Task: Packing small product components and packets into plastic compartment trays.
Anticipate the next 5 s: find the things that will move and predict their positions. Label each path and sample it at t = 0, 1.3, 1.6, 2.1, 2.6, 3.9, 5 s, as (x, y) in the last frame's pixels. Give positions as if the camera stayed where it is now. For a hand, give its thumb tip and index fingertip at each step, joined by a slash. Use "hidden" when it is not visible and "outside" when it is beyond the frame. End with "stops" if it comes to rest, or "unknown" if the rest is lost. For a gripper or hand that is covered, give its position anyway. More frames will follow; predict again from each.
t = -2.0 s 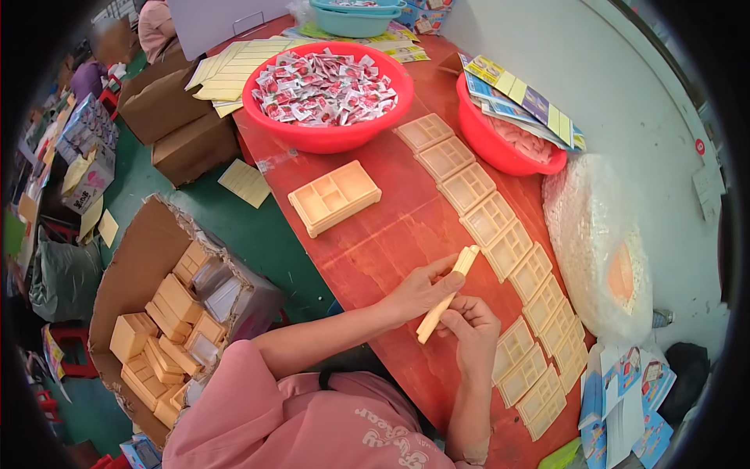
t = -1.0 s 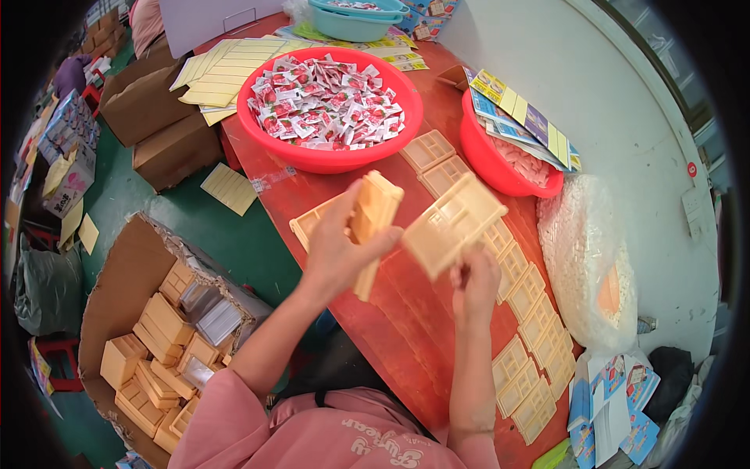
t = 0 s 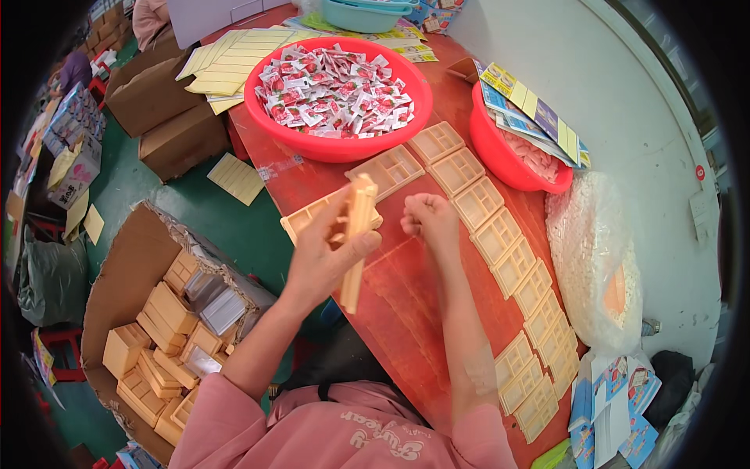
beige compartment tray: (356, 240) (383, 273) (383, 272) (387, 271) (420, 291) (396, 275) (443, 317)
left hand: (376, 232)/(351, 187) (393, 261)/(377, 229) (391, 257)/(379, 228) (379, 249)/(390, 240) (414, 270)/(429, 270) (396, 254)/(395, 235) (432, 293)/(452, 291)
right hand: (410, 200)/(409, 206) (431, 222)/(423, 230) (408, 235)/(418, 226) (417, 238)/(422, 226) (421, 292)/(419, 292) (443, 256)/(442, 255) (438, 318)/(438, 317)

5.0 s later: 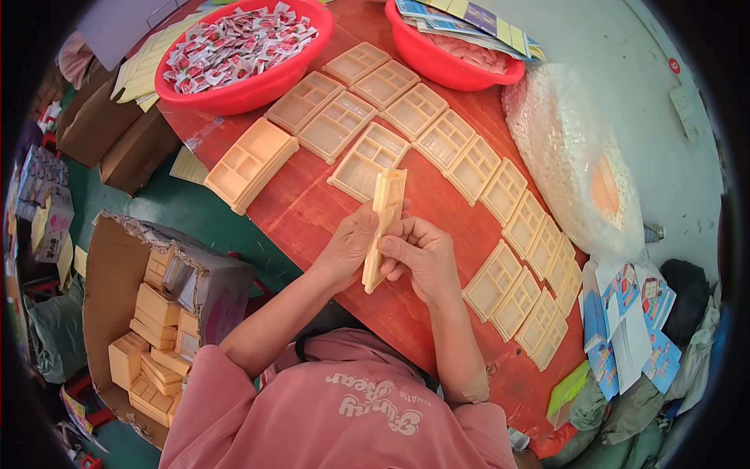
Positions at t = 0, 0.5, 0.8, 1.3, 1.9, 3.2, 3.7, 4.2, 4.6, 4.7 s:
beige compartment tray: (393, 217) (420, 227) (411, 203) (408, 193) stops
beige compartment tray: (380, 231) (380, 230) (359, 221) (416, 259) (453, 255) (439, 233) (448, 227) stops
stack of beige trays: (251, 164) (251, 164) (251, 164) (251, 164) (251, 164) (251, 164) (279, 161) (361, 227) (366, 231) (280, 217)
left hand: (364, 207)/(402, 205) (381, 212)/(371, 185) (352, 194)/(367, 191) (410, 239)/(412, 215) (460, 243)/(445, 209) (354, 208)/(357, 182) (282, 192)/(254, 139) (363, 263)/(379, 232) (366, 271)/(358, 219) (292, 255)/(295, 208)
right hand: (383, 236)/(385, 236) (442, 229)/(439, 238) (438, 210)/(431, 215) (411, 275)/(412, 271) (455, 271)/(458, 258) (455, 239)/(462, 265) (374, 238)/(379, 235) (377, 232)/(378, 230) (392, 249)/(393, 257) (434, 259)/(428, 262)

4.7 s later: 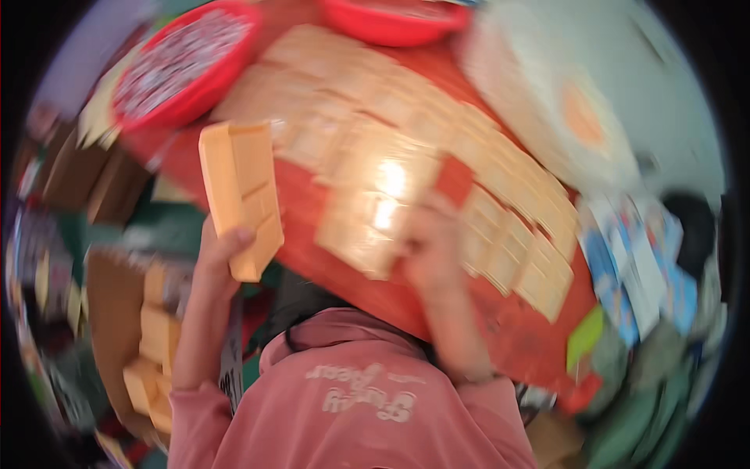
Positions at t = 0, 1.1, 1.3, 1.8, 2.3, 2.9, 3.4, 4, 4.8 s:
beige compartment tray: (377, 197) (396, 234) (439, 239) (458, 208) (464, 210) (465, 211) (466, 210) (482, 259) (477, 225)
left hand: (252, 230)/(259, 188) (310, 302)/(298, 234) (399, 267)/(424, 244) (435, 237)/(460, 213) (440, 247)/(463, 220) (442, 246)/(465, 221) (448, 250)/(465, 223) (452, 273)/(467, 263) (381, 206)/(396, 191)
right hand: (407, 215)/(401, 220) (421, 237)/(420, 245) (461, 246)/(453, 250) (473, 268)/(484, 253) (480, 279)/(481, 270) (482, 277)/(484, 266) (484, 275)/(484, 266) (517, 263)/(526, 237) (485, 238)/(507, 220)

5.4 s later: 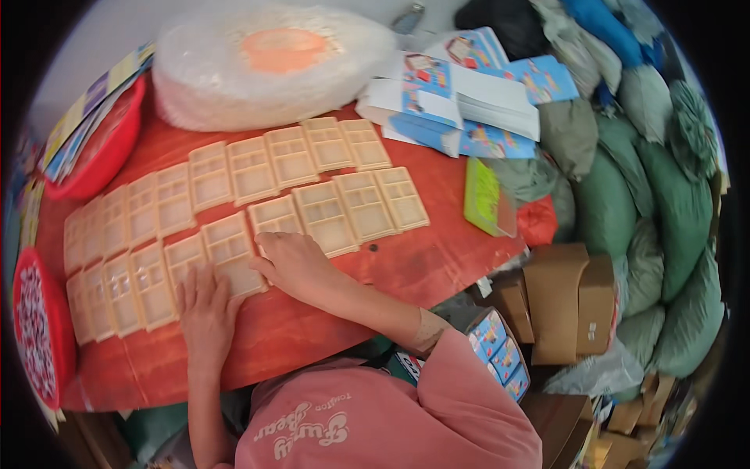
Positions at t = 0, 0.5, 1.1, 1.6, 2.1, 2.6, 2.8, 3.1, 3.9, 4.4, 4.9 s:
bunch of small green plastic picks: hidden hidden hidden (496, 190) (499, 175) (358, 223) (350, 227) (349, 228) (325, 290) (320, 293) (312, 299)
left hand: (234, 299)/(221, 276) (242, 336)/(234, 314) (257, 358)/(249, 338) (259, 356)/(251, 336) (255, 356)/(249, 339) (321, 203)/(352, 190) (320, 207)/(347, 195) (322, 203)/(345, 196) (318, 254)/(344, 256) (313, 260)/(338, 261) (304, 269)/(328, 267)
right hand: (254, 259)/(266, 250) (480, 185)/(496, 188) (492, 177)/(492, 183) (501, 173)/(496, 177) (504, 159)/(497, 161) (371, 201)/(352, 202) (377, 202)/(357, 200) (382, 191)/(363, 195) (402, 176)/(397, 167) (398, 161)/(395, 159) (355, 177)/(348, 171)

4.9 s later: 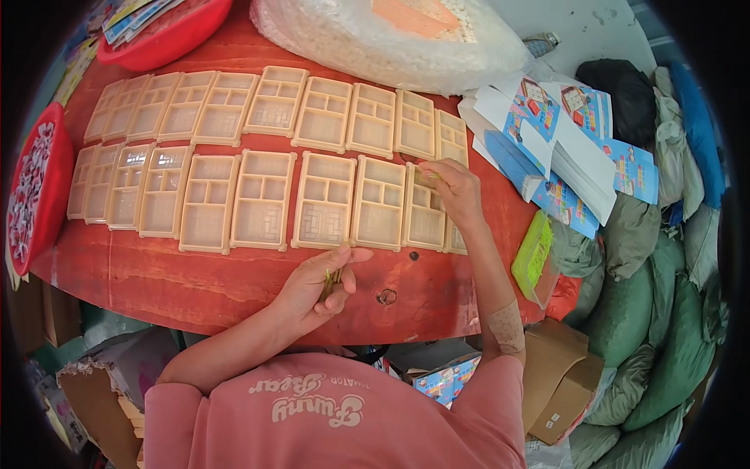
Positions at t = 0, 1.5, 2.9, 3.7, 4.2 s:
bunch of small green plastic picks: (330, 281) (304, 277) (247, 283) (223, 282) (194, 272)
left hand: (337, 247)/(363, 256) (303, 237)/(333, 248) (238, 245)/(267, 247) (205, 243)/(239, 242) (172, 237)/(206, 229)
right hand: (429, 174)/(425, 165) (339, 162)/(331, 150) (267, 150)/(261, 133) (206, 153)/(218, 146) (169, 153)/(179, 142)

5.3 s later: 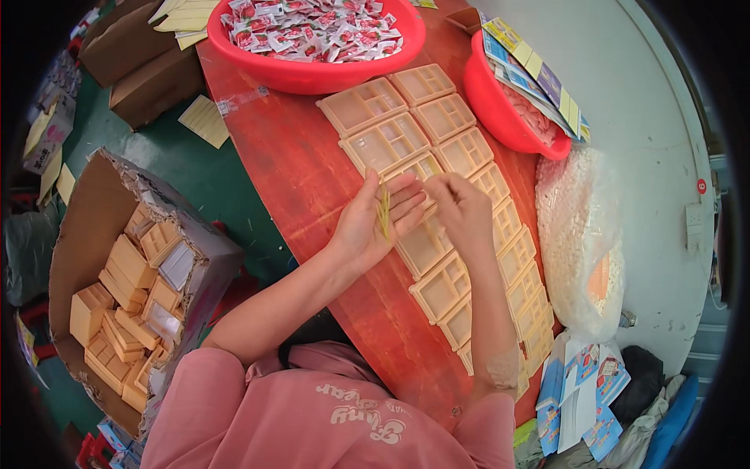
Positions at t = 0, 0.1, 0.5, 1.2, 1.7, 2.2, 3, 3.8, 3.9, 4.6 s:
bunch of small green plastic picks: (383, 211) (387, 209) (387, 170) (362, 170) (362, 166) hidden hidden hidden hidden hidden
left hand: (369, 168)/(412, 178) (369, 165)/(416, 172) (355, 155)/(395, 156) (332, 152)/(374, 152) (332, 143)/(379, 148) (364, 195)/(387, 198) (370, 198)/(381, 201) (365, 221)/(363, 208) stops
right hand: (432, 184)/(428, 184) (402, 208)/(402, 209) (418, 156)/(416, 171) (404, 99)/(409, 99) (382, 153)/(378, 145) (448, 77)/(450, 77) (525, 247)/(522, 241) (445, 59)/(443, 61) (448, 58)/(445, 60) (435, 57)/(439, 55)

